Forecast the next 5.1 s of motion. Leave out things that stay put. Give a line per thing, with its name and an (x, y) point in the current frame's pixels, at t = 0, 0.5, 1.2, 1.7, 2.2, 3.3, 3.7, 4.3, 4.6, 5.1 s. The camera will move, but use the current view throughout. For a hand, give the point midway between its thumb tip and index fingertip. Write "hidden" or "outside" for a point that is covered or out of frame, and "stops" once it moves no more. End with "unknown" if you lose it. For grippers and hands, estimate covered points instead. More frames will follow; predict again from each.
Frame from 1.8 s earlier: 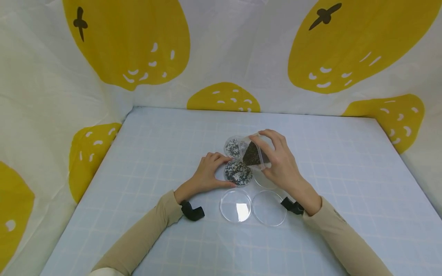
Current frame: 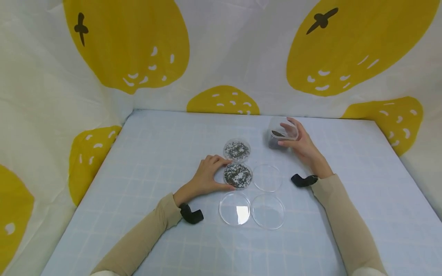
clear round petri dish lid: (267, 178) (267, 178) (267, 178) (267, 178) (267, 178) (269, 176) (268, 173) (263, 168) (257, 166) (255, 164)
right hand: (285, 131) (287, 132) (297, 145) (288, 166) (274, 179) (274, 175) (273, 172) (267, 167) (262, 167) (258, 165)

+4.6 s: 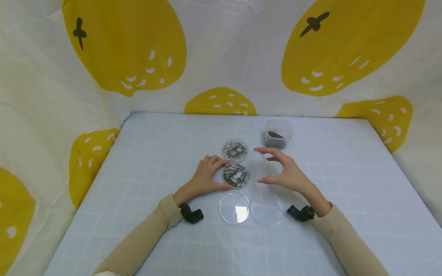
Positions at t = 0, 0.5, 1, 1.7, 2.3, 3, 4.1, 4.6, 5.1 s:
clear round petri dish lid: (254, 166) (253, 163) (252, 164) (246, 167) (238, 169) (235, 173) stops
left hand: (231, 176) (231, 176) (231, 176) (230, 176) (230, 176) (228, 178) (221, 177) (217, 195) (226, 209)
right hand: (259, 166) (256, 164) (255, 165) (246, 168) (235, 170) (226, 176) (233, 169) (260, 144) (291, 128)

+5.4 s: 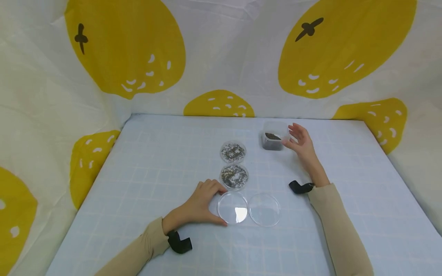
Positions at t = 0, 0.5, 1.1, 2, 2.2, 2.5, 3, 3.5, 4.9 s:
clear square plastic container of dark granules: (275, 136) (275, 136) (278, 138) (269, 148) (267, 155) (264, 162) (254, 173) (249, 181) (243, 187)
right hand: (289, 132) (280, 136) (282, 137) (276, 149) (273, 156) (270, 161) (257, 170) (253, 177) (247, 186)

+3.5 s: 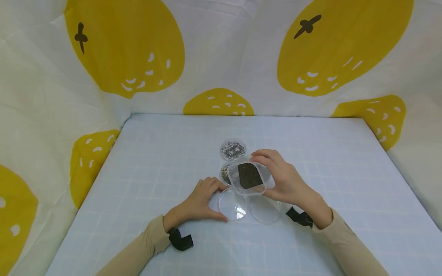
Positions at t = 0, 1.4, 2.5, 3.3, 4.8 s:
right hand: (253, 174) (247, 183) (250, 178) (251, 177) (247, 179)

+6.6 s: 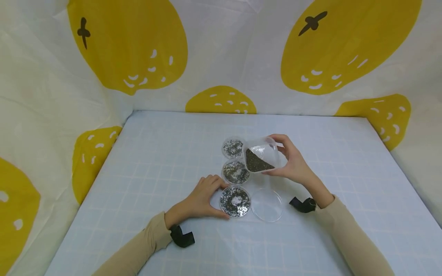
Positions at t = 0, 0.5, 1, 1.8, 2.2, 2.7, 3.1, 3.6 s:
clear square plastic container of dark granules: (261, 156) (272, 133) stops
right hand: (267, 156) (277, 132) (280, 128) (285, 132) (288, 143) (281, 173) (274, 201) (270, 206)

